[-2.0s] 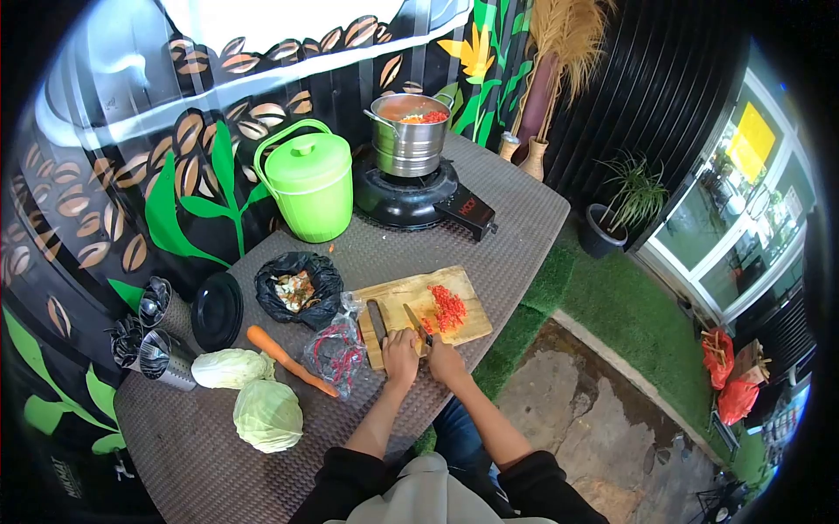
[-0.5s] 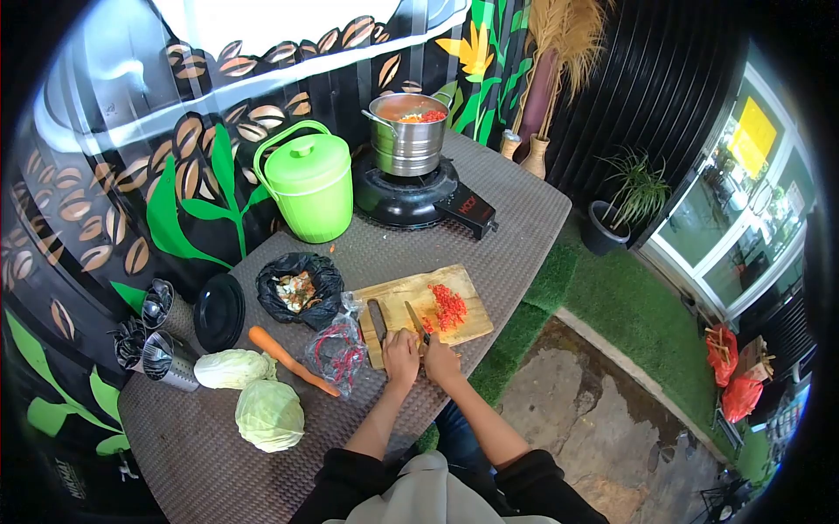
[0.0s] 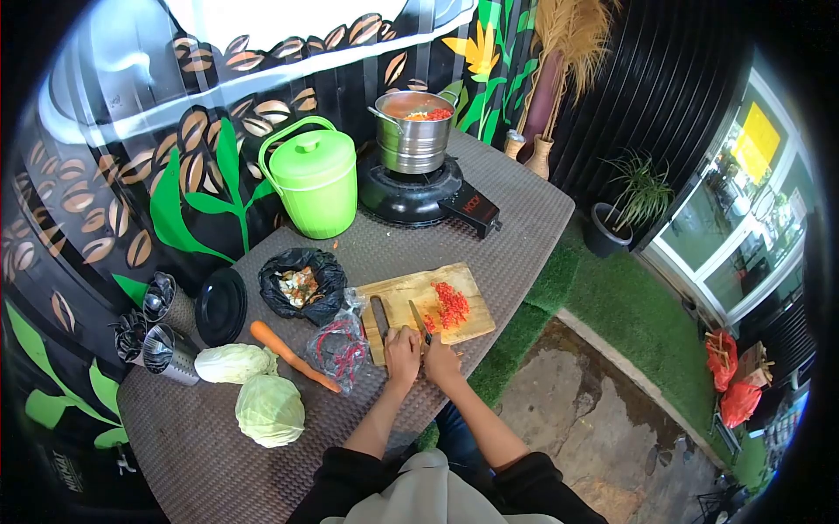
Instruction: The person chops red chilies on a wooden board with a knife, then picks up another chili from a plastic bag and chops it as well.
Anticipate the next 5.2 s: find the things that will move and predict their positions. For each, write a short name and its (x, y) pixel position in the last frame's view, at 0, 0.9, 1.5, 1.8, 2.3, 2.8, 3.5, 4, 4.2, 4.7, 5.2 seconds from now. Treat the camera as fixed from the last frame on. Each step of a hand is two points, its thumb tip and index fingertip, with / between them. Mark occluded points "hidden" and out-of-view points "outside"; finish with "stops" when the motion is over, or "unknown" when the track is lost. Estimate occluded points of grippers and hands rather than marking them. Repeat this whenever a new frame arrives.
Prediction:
black-handled knife: (422, 327) (434, 333) (445, 329) (451, 325) (430, 326) stops
long red chili: hidden hidden hidden hidden hidden hidden hidden hidden hidden (362, 338) (415, 328)
left hand: (415, 337)/(412, 341) (420, 334)/(413, 333) (422, 340)/(418, 340) (423, 339)/(418, 339) (423, 341)/(419, 340) (332, 354)/(325, 347) (345, 367)/(335, 356) (344, 367)/(338, 355) (340, 366)/(335, 355) (363, 340)/(364, 332) (409, 331)/(410, 320)
right hand: (424, 345)/(435, 344) (438, 346)/(446, 343) (451, 340)/(459, 340) (451, 337)/(461, 336) (442, 345)/(453, 334) (364, 354)/(353, 343) (360, 352)/(354, 343) (363, 354)/(356, 346) (365, 354)/(359, 347) (383, 334)/(376, 325) (432, 333)/(434, 331)

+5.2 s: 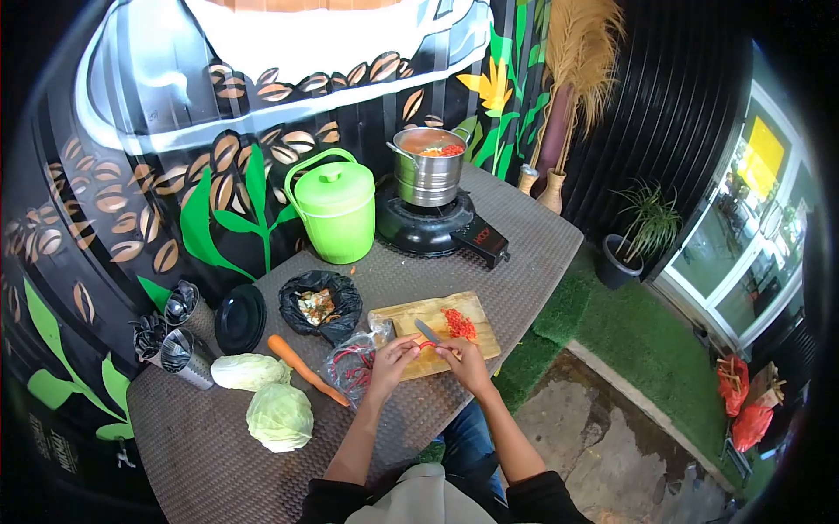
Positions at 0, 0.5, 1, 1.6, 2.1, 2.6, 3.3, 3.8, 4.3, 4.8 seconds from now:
black-handled knife: (433, 335) (433, 335) (433, 335) (433, 335) (433, 335) (453, 343) stops
long red chili: (422, 346) (416, 343) (393, 350) (390, 362) (409, 358) (415, 355) (433, 347) stops
left hand: (417, 348)/(418, 338) (420, 350)/(418, 340) (396, 346)/(394, 339) (389, 362)/(393, 361) (415, 358)/(412, 353) (422, 354)/(418, 350) (438, 348)/(435, 344) stops
right hand: (438, 351)/(440, 349) (432, 346)/(432, 344) (413, 335)/(416, 333) (326, 296)/(325, 280) (450, 357)/(457, 348) (457, 362)/(466, 355) (450, 368)/(461, 366) stops

